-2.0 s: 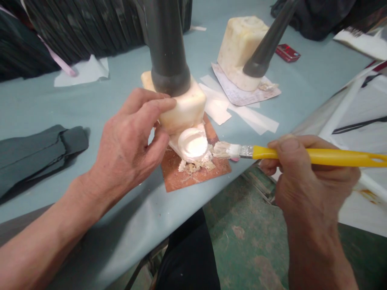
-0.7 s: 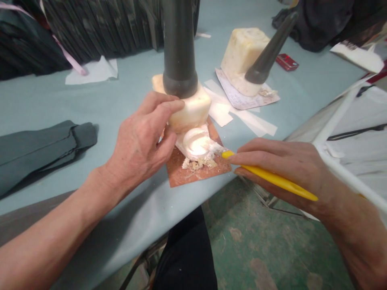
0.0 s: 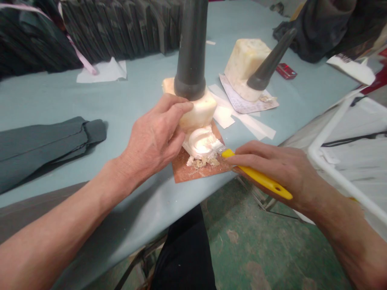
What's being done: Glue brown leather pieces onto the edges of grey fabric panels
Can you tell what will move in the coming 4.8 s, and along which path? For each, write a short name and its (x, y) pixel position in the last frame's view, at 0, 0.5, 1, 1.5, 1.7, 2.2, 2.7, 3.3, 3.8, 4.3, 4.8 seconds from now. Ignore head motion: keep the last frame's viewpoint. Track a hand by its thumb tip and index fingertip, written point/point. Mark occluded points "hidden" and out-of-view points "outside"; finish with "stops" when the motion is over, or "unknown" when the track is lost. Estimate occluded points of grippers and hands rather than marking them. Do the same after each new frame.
yellow-handled glue brush: (249, 171) (291, 179) (259, 166) (259, 172) (265, 166) (259, 176) (260, 175) (241, 211) (199, 222) (122, 215) (55, 205)
cream glue pot with black cone: (190, 106) (190, 108) (191, 105) (191, 106) (191, 106) (190, 106) (189, 106) (187, 121) stops
left hand: (176, 129)/(199, 112) (176, 127)/(195, 114) (177, 124)/(195, 113) (175, 125)/(194, 113) (175, 125)/(195, 112) (177, 123)/(195, 113) (171, 119)/(191, 109) (136, 122)/(153, 116) outside outside outside
right hand: (247, 169)/(226, 163) (265, 173)/(263, 170) (238, 161)/(233, 159) (239, 163)/(236, 160) (247, 159)/(242, 154) (238, 169)/(234, 164) (273, 171)/(256, 172) (242, 194)/(240, 202) (188, 216)/(203, 213) (117, 217)/(134, 206) (14, 207)/(77, 192)

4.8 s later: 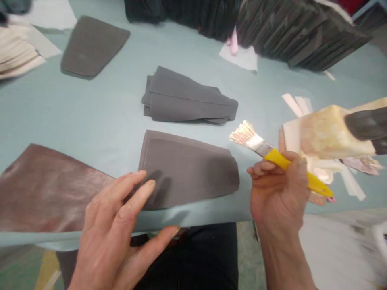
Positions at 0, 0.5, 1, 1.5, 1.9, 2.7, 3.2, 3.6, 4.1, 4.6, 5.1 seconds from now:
yellow-handled glue brush: (279, 160) (264, 163) (265, 159) (262, 158) (260, 156) (254, 151) (251, 155) (258, 152) (255, 150) stops
stack of smooth grey-brown fabric panels: (187, 169) (187, 172) (189, 171) (190, 170) (189, 168) (191, 168) (193, 167) (198, 168) (193, 165) (190, 161) (189, 159)
left hand: (162, 219)/(153, 180) (161, 202)/(145, 163) (157, 201)/(143, 160) (164, 199)/(146, 154) (166, 196)/(149, 151) (159, 193)/(137, 153) (162, 192)/(138, 156) (154, 197)/(142, 160) (170, 195)/(142, 157) (169, 192)/(145, 156) (166, 189)/(148, 157)
right hand: (299, 152)/(280, 157) (278, 159)/(262, 161) (274, 155)/(261, 158) (265, 150)/(259, 153) (268, 150)/(257, 151) (264, 147)/(249, 147) (256, 149)/(249, 148) (270, 150)/(259, 149) (269, 150)/(256, 147) (268, 148)/(253, 143) (268, 149)/(251, 143)

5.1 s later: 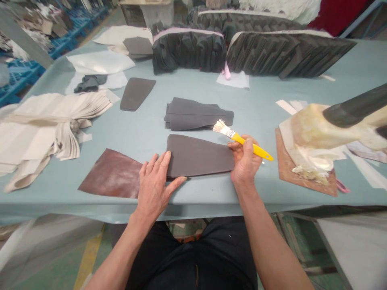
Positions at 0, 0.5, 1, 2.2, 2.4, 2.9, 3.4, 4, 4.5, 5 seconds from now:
yellow-handled glue brush: (243, 141) (245, 141) (247, 141) (235, 131) (233, 132) (245, 131) (200, 122) (170, 119) (167, 121) (193, 116)
left hand: (182, 176)/(169, 154) (183, 175)/(171, 154) (184, 175)/(171, 153) (182, 177)/(171, 153) (181, 177)/(168, 152) (180, 179)/(166, 157) (175, 179)/(167, 160) (174, 178)/(165, 157) (171, 178)/(166, 158) (175, 178)/(167, 161)
right hand: (250, 139)/(242, 139) (252, 139)/(243, 139) (256, 140)/(245, 140) (241, 125)/(234, 130) (242, 125)/(234, 130) (247, 125)/(242, 130) (197, 115)/(196, 122) (166, 110)/(168, 119) (162, 112)/(166, 120) (191, 109)/(193, 114)

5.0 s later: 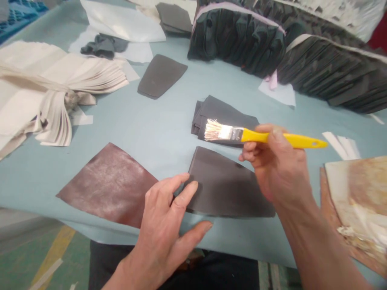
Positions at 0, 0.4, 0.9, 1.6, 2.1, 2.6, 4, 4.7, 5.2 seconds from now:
yellow-handled glue brush: (262, 138) (275, 157) (261, 157) (276, 154) (261, 152) (259, 149) (325, 185) (360, 208) (371, 211)
left hand: (201, 214)/(195, 186) (209, 200)/(211, 182) (209, 200)/(211, 183) (209, 200)/(211, 184) (207, 200)/(212, 183) (208, 200)/(211, 183) (204, 197)/(211, 181) (203, 197)/(213, 179) (204, 196)/(214, 179)
right hand: (271, 128)/(256, 131) (264, 151)/(255, 150) (241, 155)/(236, 151) (253, 148)/(246, 149) (239, 150)/(235, 151) (236, 147)/(232, 148) (292, 181)/(286, 179) (322, 199)/(316, 195) (328, 200)/(321, 196)

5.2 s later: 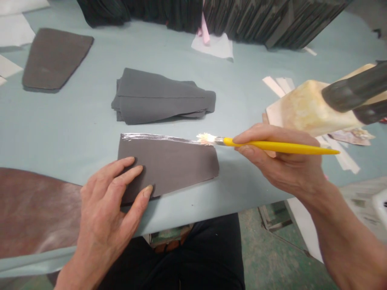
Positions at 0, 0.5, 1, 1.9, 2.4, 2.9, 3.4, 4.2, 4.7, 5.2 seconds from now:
yellow-handled glue brush: (265, 146) (302, 148) (255, 143) (176, 133) (143, 131) (162, 126) (167, 124) (254, 139) (203, 202) (144, 230)
left hand: (143, 188)/(143, 168) (142, 188)/(143, 169) (143, 190)/(141, 175) (144, 191)/(141, 175) (144, 190)/(141, 175) (144, 191)/(141, 175) (144, 190)/(140, 173) (144, 189)/(141, 173) (108, 175)/(133, 166) (101, 183)/(132, 165)
right hand: (236, 149)/(232, 146) (263, 148)/(262, 146) unknown

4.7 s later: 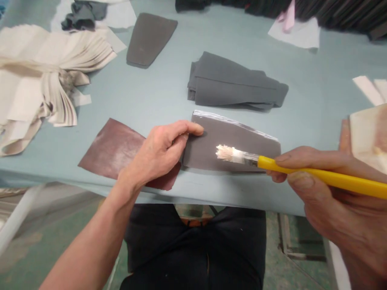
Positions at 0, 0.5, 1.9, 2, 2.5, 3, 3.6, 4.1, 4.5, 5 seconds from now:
yellow-handled glue brush: (305, 173) (246, 178) (343, 187) (317, 184) (319, 182) outside outside outside outside outside
left hand: (185, 137)/(202, 135) (176, 142)/(201, 135) (180, 138)/(198, 132) (180, 138)/(198, 132) (180, 138)/(198, 132) (181, 135)/(196, 130) (181, 135)/(193, 128) (179, 137)/(191, 128) stops
right hand: (277, 171)/(277, 166) (214, 178)/(207, 179) (292, 181)/(285, 182) (265, 180)/(258, 180) (280, 180)/(274, 179) (333, 177)/(329, 175) (342, 175)/(338, 175) (341, 171)/(333, 170) (351, 173)/(337, 173) (357, 176)/(350, 173)

